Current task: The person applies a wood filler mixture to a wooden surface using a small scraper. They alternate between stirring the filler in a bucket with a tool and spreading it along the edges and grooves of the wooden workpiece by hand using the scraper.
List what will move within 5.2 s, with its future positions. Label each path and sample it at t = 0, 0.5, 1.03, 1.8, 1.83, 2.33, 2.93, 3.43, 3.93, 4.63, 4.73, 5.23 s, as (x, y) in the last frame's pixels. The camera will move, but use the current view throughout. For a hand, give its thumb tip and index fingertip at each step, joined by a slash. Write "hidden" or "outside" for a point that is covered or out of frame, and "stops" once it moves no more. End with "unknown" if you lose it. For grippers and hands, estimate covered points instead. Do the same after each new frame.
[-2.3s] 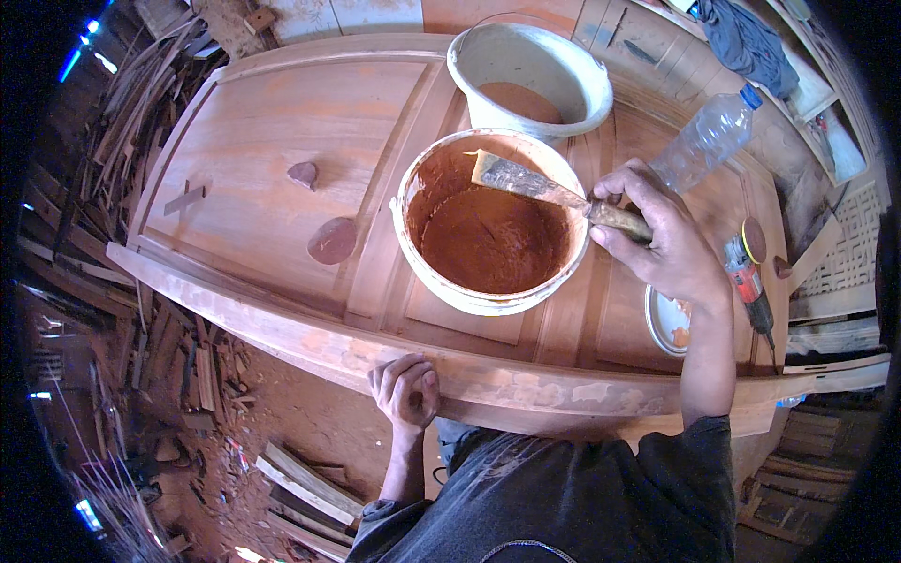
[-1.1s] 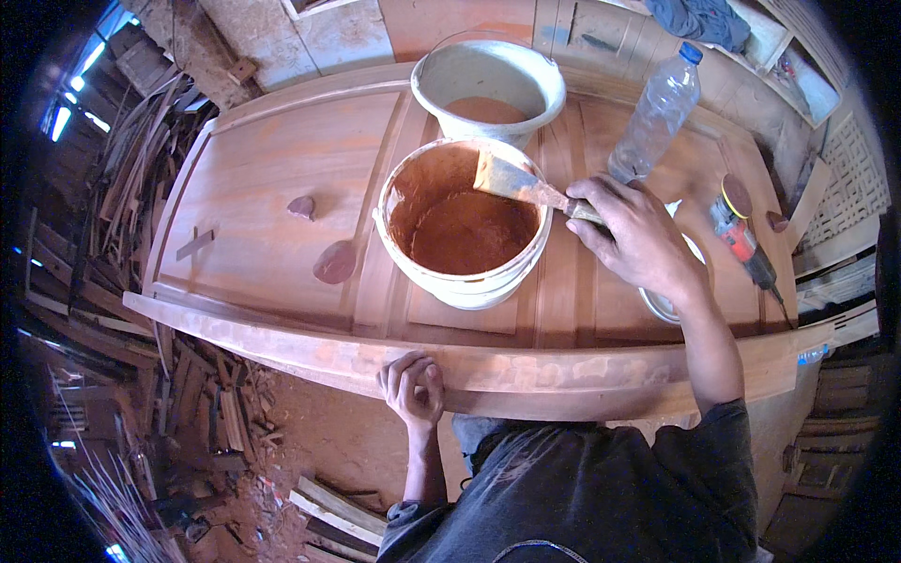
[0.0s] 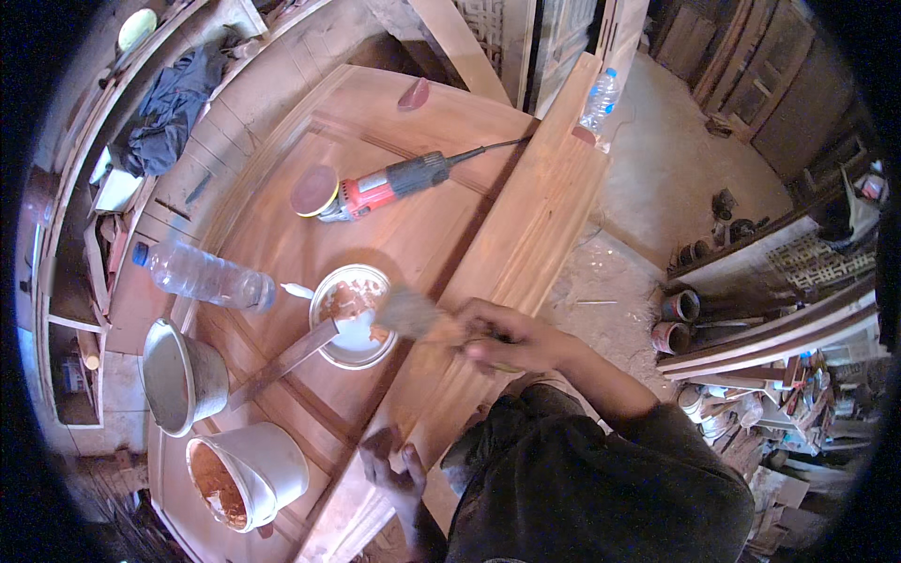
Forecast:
metal scraper with wooden handle: (439, 328) (644, 234) (651, 161) (587, 160) (591, 161) (582, 139) (599, 154) (589, 156) (574, 146) (590, 152) (589, 156) (579, 153)
long wooden plank: (458, 317) (501, 218) (508, 232) (529, 218) (529, 217) (535, 202) (539, 195) (538, 196) (539, 193) (537, 195) stops
left hand: (407, 440)/(389, 428) (525, 227)/(478, 191) (512, 284)/(469, 252) (540, 252)/(491, 240) (541, 251)/(491, 239) (543, 224)/(501, 215) (546, 214)/(504, 208) (543, 215)/(506, 214) (546, 208)/(503, 213) (542, 211)/(504, 213) (542, 209)/(504, 215) (536, 214)/(498, 211)
right hand: (464, 355)/(451, 339) (662, 245)/(636, 242) (665, 163)/(642, 160) (605, 174)/(584, 149) (608, 174)/(586, 149) (610, 136)/(583, 129) (607, 146)/(598, 143) (606, 168)/(584, 147) (600, 133)/(571, 140) (608, 159)/(585, 139) (601, 167)/(583, 146) (605, 144)/(576, 151)

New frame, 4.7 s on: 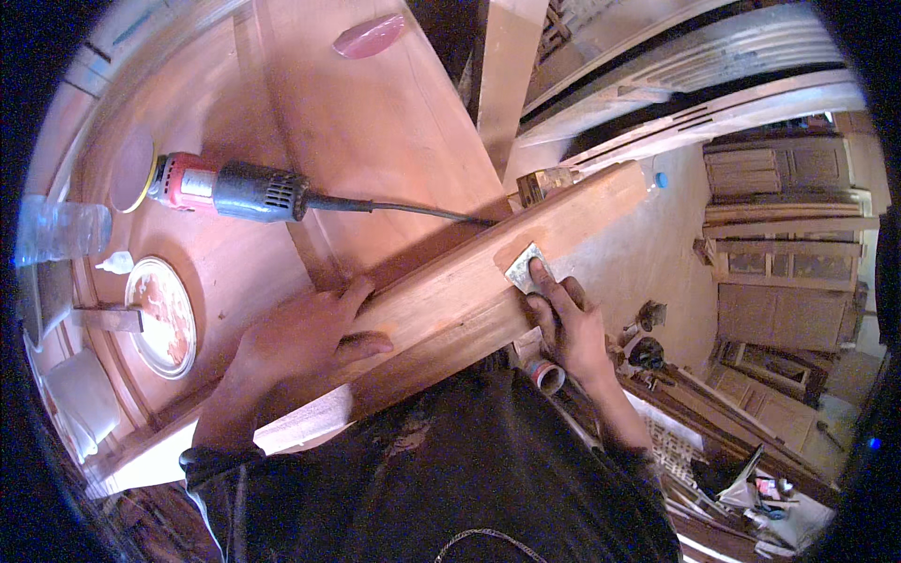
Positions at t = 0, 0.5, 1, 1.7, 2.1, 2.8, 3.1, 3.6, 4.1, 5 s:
metal scraper with wooden handle: (531, 283) (513, 293) (598, 268) (574, 239) (556, 242) (656, 220) (596, 227) (590, 237) (664, 206) (641, 211)
left hand: (394, 346)/(358, 296) (384, 344)/(355, 285) (375, 346)/(353, 283) (364, 350)/(344, 289) (364, 351)/(343, 289) (371, 344)/(355, 281) (357, 345)/(343, 286) (353, 342)/(342, 284) (351, 349)/(342, 289) (353, 353)/(351, 289)
right hand: (533, 306)/(535, 268) (555, 310)/(511, 284) (611, 296)/(608, 257) (578, 265)/(584, 229) (581, 264)/(566, 227) (658, 241)/(655, 214) (598, 252)/(608, 220) (611, 260)/(600, 224) (663, 226)/(664, 199) (650, 228)/(640, 202)

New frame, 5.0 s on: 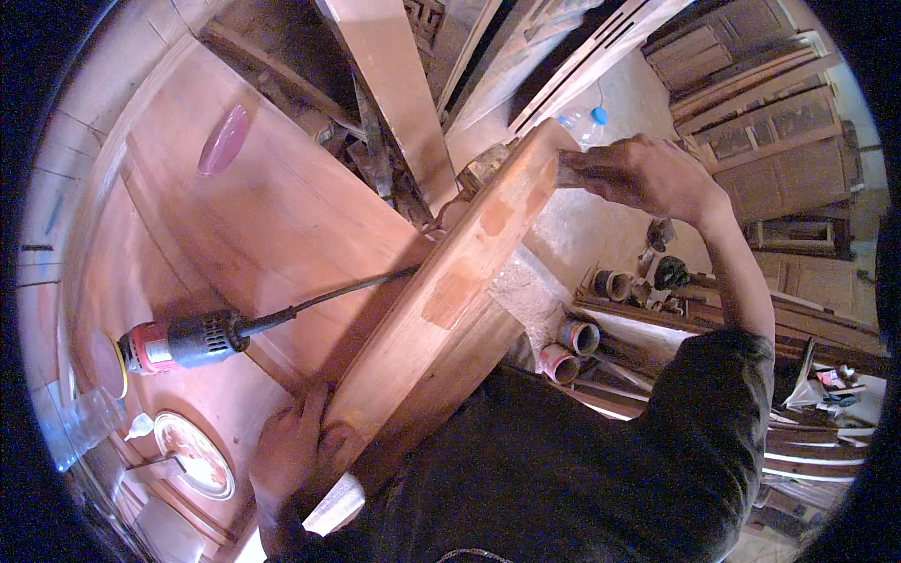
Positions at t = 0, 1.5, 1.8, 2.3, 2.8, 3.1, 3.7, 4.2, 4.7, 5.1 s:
metal scraper with wooden handle: (580, 172) (611, 147) (605, 185) (603, 198) (588, 233) (598, 187) (530, 257) (511, 265) (560, 249) (536, 279)
right hand: (597, 187)/(576, 161) (632, 162)/(617, 142) (621, 200)/(604, 174) (610, 201)/(590, 186) (602, 241)/(594, 226) (619, 210)/(602, 174) (532, 281)/(530, 238) (557, 265)/(513, 243) (586, 272)/(563, 226) (552, 300)/(535, 262)

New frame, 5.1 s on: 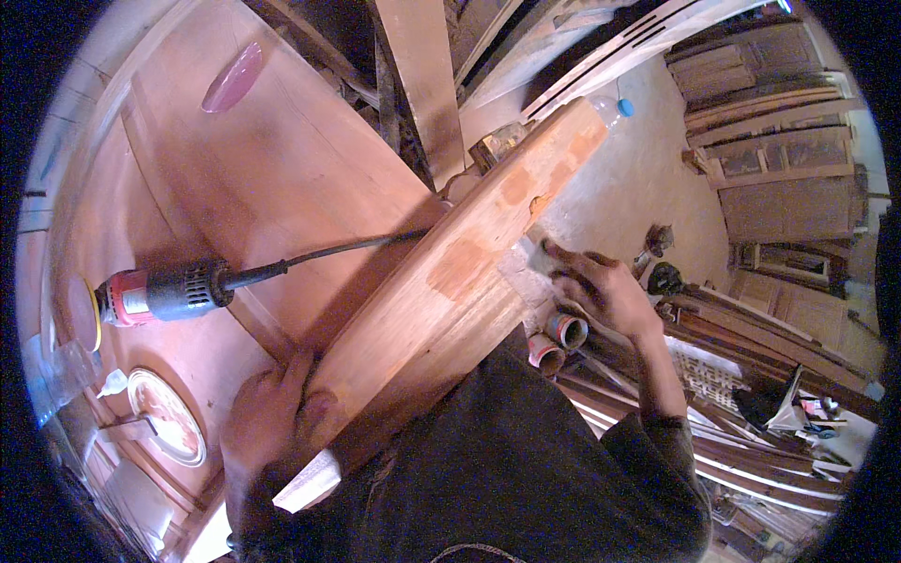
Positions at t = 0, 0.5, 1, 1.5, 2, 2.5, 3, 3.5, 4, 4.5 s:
metal scraper with wooden handle: (546, 262) (535, 239) (650, 181) (553, 265) (635, 155) (545, 271) (599, 192) (535, 265) (534, 254) (554, 240)
right hand: (560, 286)/(548, 244) (579, 241)/(556, 222) (653, 206)/(647, 153) (562, 296)/(552, 237) (652, 182)/(634, 147) (566, 295)/(547, 249) (620, 217)/(598, 172) (580, 277)/(535, 245) (570, 276)/(531, 234) (588, 259)/(555, 219)

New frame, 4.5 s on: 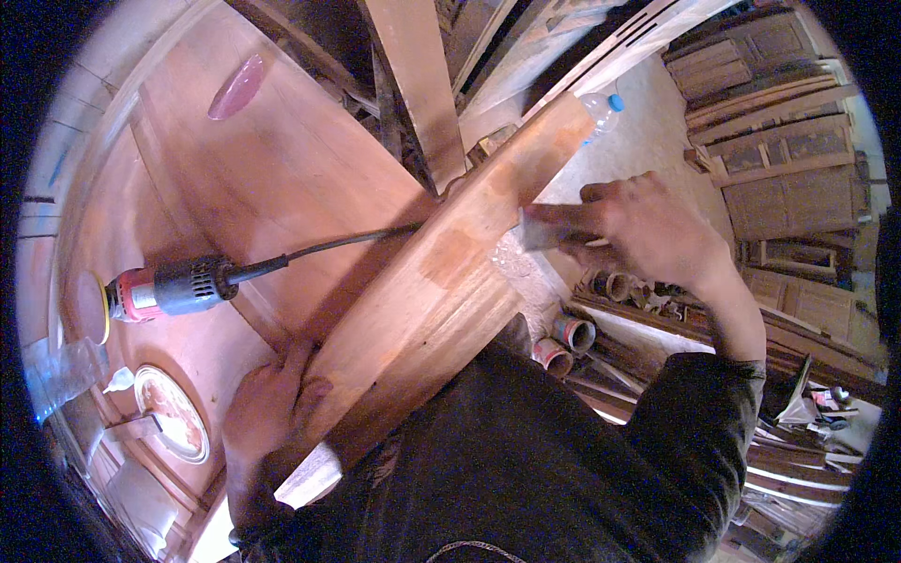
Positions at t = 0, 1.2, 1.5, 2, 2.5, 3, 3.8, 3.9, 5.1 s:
metal scraper with wooden handle: (546, 231) (440, 338) (419, 365) (500, 300) (428, 324) (395, 342) (567, 227) (572, 235) (484, 300)
long wooden plank: (367, 334) (356, 381) (357, 379) (357, 380) (356, 373) (353, 375) (349, 360) (349, 361) (364, 370)
left hand: (324, 385)/(303, 341) (338, 369)/(321, 341) (337, 368)/(321, 340) (338, 368)/(325, 340) (337, 375)/(325, 335) (334, 378)/(321, 348) (351, 399)/(320, 346) (354, 404)/(320, 344) (375, 422)/(318, 370)
right hand: (581, 248)/(546, 210) (452, 358)/(444, 309) (462, 386)/(418, 343) (532, 323)/(497, 274) (434, 344)/(425, 289) (438, 356)/(388, 322) (573, 259)/(562, 208) (575, 268)/(565, 218) (491, 325)/(489, 271)

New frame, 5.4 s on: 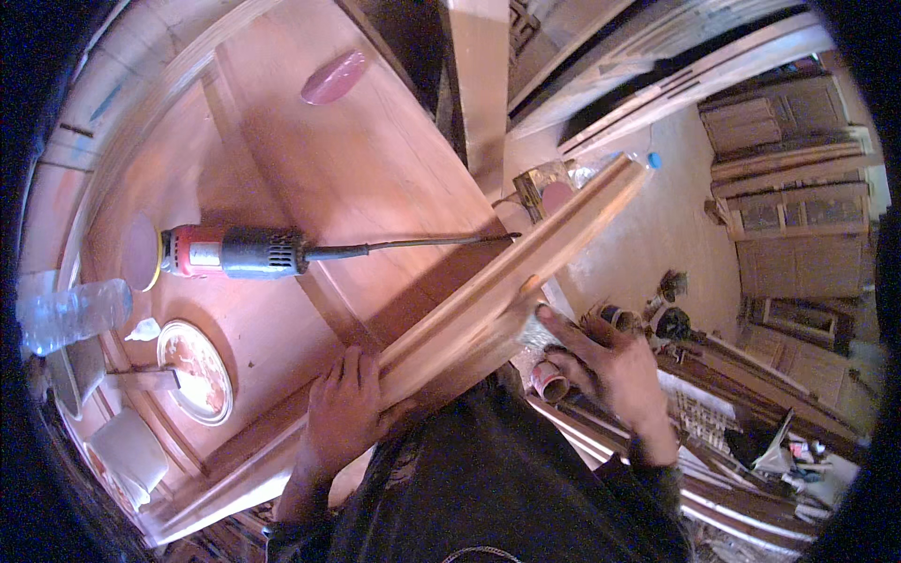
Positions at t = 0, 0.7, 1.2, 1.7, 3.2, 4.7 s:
metal scraper with wooden handle: (545, 338) (557, 313) (573, 299) (590, 269) (626, 336) (557, 424)
long wooden plank: (411, 362) (414, 365) (414, 363) (414, 364) (399, 347) (260, 449)
left hand: (408, 405)/(368, 355) (412, 404)/(371, 359) (406, 404)/(369, 354) (411, 406)/(370, 360) (401, 383)/(358, 318) (355, 469)/(319, 449)
right hand: (557, 361)/(544, 312) (592, 339)/(561, 299) (602, 326)/(576, 282) (613, 290)/(586, 252) (654, 346)/(611, 350) (580, 426)/(549, 443)

